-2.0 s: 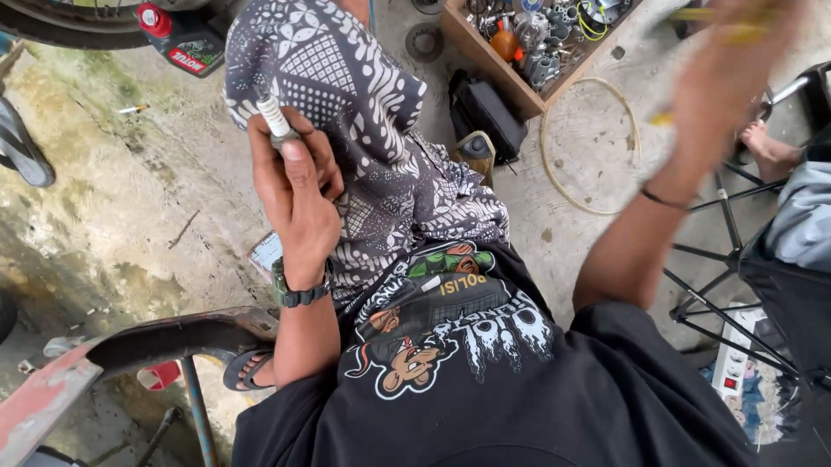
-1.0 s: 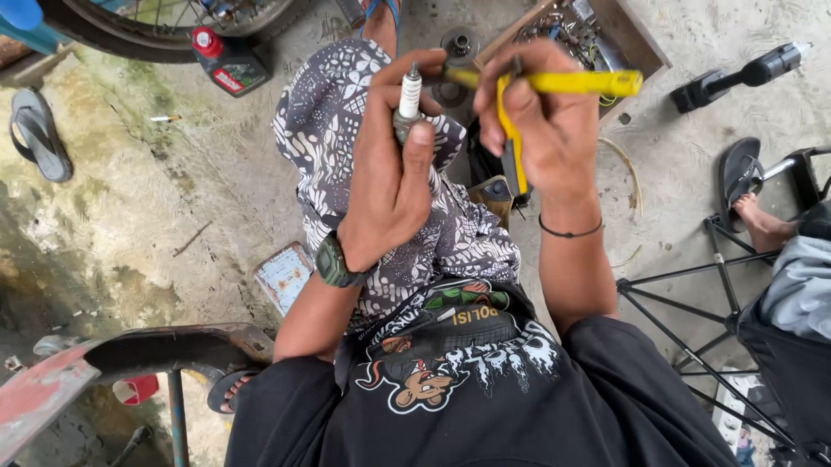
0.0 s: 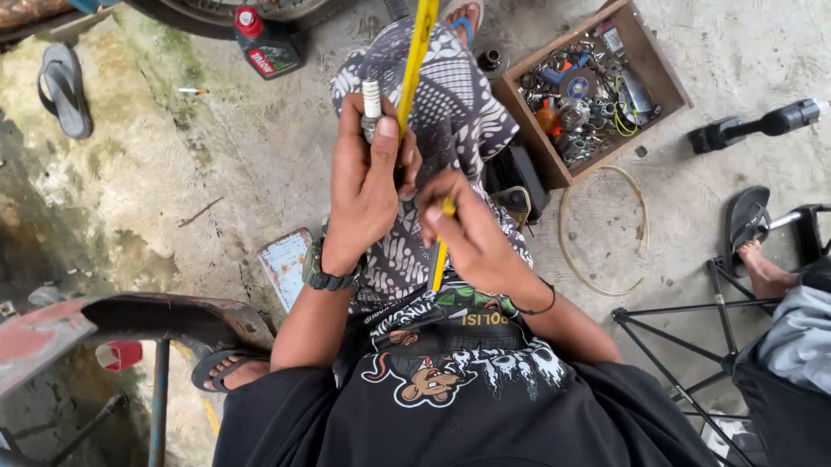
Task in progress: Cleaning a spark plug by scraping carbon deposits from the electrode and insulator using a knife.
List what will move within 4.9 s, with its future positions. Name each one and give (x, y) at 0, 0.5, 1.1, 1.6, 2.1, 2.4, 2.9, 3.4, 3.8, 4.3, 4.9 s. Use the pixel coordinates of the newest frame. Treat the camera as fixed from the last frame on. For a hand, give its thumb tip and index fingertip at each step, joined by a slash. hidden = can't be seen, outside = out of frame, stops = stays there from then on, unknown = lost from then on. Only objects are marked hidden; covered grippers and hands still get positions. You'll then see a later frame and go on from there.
white ceramic spark plug: (371, 109) (420, 158) (390, 148) (381, 151) (401, 172) (396, 169) (367, 183) (376, 176) (377, 169) (394, 140) (371, 100)
thin yellow wire brush: (415, 65) (480, 122) (474, 232) (477, 216) (457, 181) (468, 168) (472, 122) (452, 155) (466, 132) (495, 104) (486, 41)
yellow and grey utility knife: (440, 246) (464, 246) stops
left hand: (383, 123)/(400, 119) (437, 174)/(443, 172) (397, 160)/(417, 148) (385, 168)/(410, 150) (409, 192)/(423, 183) (401, 190)/(407, 194) (373, 198)/(392, 202) (378, 196)/(397, 198) (389, 197)/(402, 186) (411, 167)/(414, 137) (381, 124)/(393, 107)
right hand: (433, 210)/(417, 198) (519, 209)/(507, 186) (476, 227)/(471, 222) (492, 210)/(463, 208) (449, 185)/(467, 188) (455, 174)/(485, 173) (453, 146)/(493, 143) (436, 175)/(456, 152) (444, 155)/(457, 135) (462, 127)/(494, 109) (441, 48)/(479, 56)

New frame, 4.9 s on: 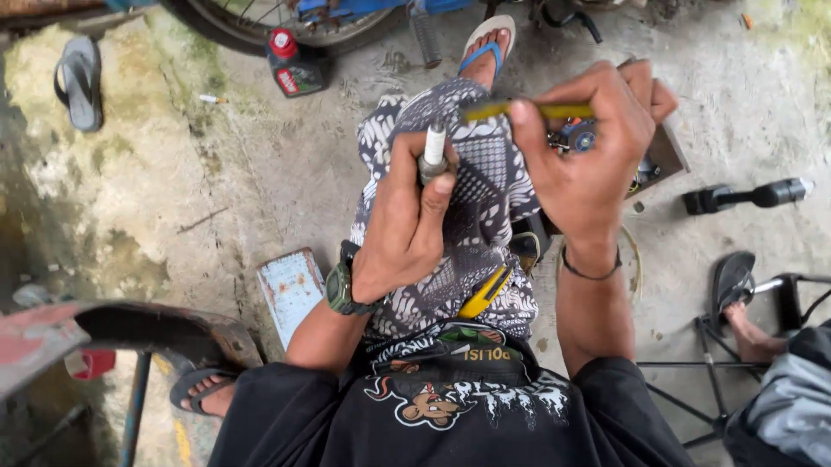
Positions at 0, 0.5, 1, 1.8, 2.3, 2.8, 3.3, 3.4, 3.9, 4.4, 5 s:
white ceramic spark plug: (434, 150) (456, 139) (475, 160) (509, 162) (488, 168) (461, 188) (489, 214) (483, 205) (476, 205) (478, 203) (471, 211)
thin yellow wire brush: (552, 110) (544, 140) (608, 136) (600, 167) (590, 164) (554, 229) (541, 223) (538, 227) (538, 240) (543, 239) (538, 247)
left hand: (446, 176)/(450, 158) (466, 169)/(464, 147) (489, 177)/(487, 162) (511, 183)/(503, 177) (492, 186)/(508, 161) (465, 201)/(453, 178) (504, 222)/(477, 201) (504, 223)/(475, 196) (496, 217)/(463, 199) (495, 214)/(465, 206) (493, 224)/(456, 214)
right hand: (510, 112)/(539, 121) (491, 136)/(513, 134) (547, 137)/(578, 134) (557, 171)/(577, 160) (560, 165)/(560, 149) (539, 221)/(558, 204) (518, 205)/(535, 215) (518, 209)/(532, 220) (514, 218)/(528, 229) (518, 216)/(533, 228) (512, 222)/(528, 235)

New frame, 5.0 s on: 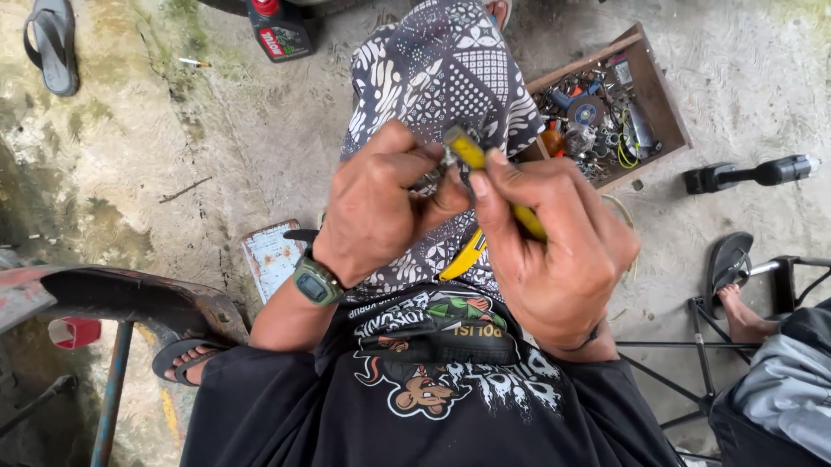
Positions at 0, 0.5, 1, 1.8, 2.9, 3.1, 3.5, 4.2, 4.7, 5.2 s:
white ceramic spark plug: (441, 163) (438, 153) (414, 140) (448, 141) (412, 122) (402, 121) (400, 120) (393, 115) (398, 125) (424, 136)
thin yellow wire brush: (509, 200) (509, 205) (530, 211) (526, 185) (522, 195) (466, 242) (410, 291) (444, 300) stops
yellow and grey utility knife: (465, 254) (465, 254) (465, 254) (465, 254) (465, 254) (465, 254) (465, 254) (463, 254) (610, 209) (663, 201)
left hand: (466, 179)/(425, 166) (453, 177)/(406, 151) (426, 153)/(424, 119) (456, 184)/(442, 135) (427, 150)/(434, 125) (421, 145)/(425, 122) (426, 141)/(422, 118) (419, 137)/(423, 127) (429, 140)/(435, 130) (431, 166)/(459, 141)
right hand: (481, 171)/(500, 186) (487, 178)/(501, 189) (514, 187)/(533, 171) (444, 183)/(489, 168) (441, 193)/(460, 183) (375, 273)/(393, 255) (397, 285)/(401, 279) (496, 246)/(467, 231) (559, 220)/(563, 185) (610, 201)/(632, 160)

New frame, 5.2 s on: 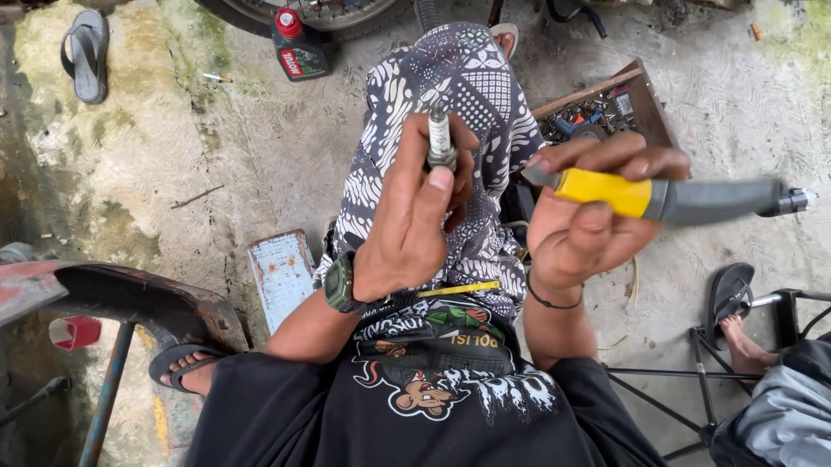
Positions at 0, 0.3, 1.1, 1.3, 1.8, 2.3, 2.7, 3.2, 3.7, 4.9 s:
white ceramic spark plug: (440, 141) (457, 157) (474, 177) (472, 178) (470, 174) (470, 177) (468, 176) (471, 177) (468, 174) (477, 180)
yellow and grey utility knife: (652, 198) (607, 253) (573, 275) (562, 273) (558, 270) (560, 269) (562, 268) (568, 273) (567, 265) (597, 220)
left hand: (446, 166)/(471, 149) (459, 175)/(492, 157) (478, 207)/(506, 166) (479, 209)/(488, 172) (470, 208)/(475, 172) (470, 208)/(485, 172) (472, 207)/(489, 173) (473, 209)/(492, 174) (474, 204)/(491, 171) (468, 206)/(484, 170)
right hand: (607, 205)/(628, 171) (560, 236)/(578, 198) (536, 259)/(554, 219) (519, 250)/(542, 215) (507, 250)/(531, 211) (505, 252)/(529, 211) (508, 244)/(533, 210) (509, 249)/(536, 214) (509, 234)/(533, 207) (532, 222)/(529, 184)

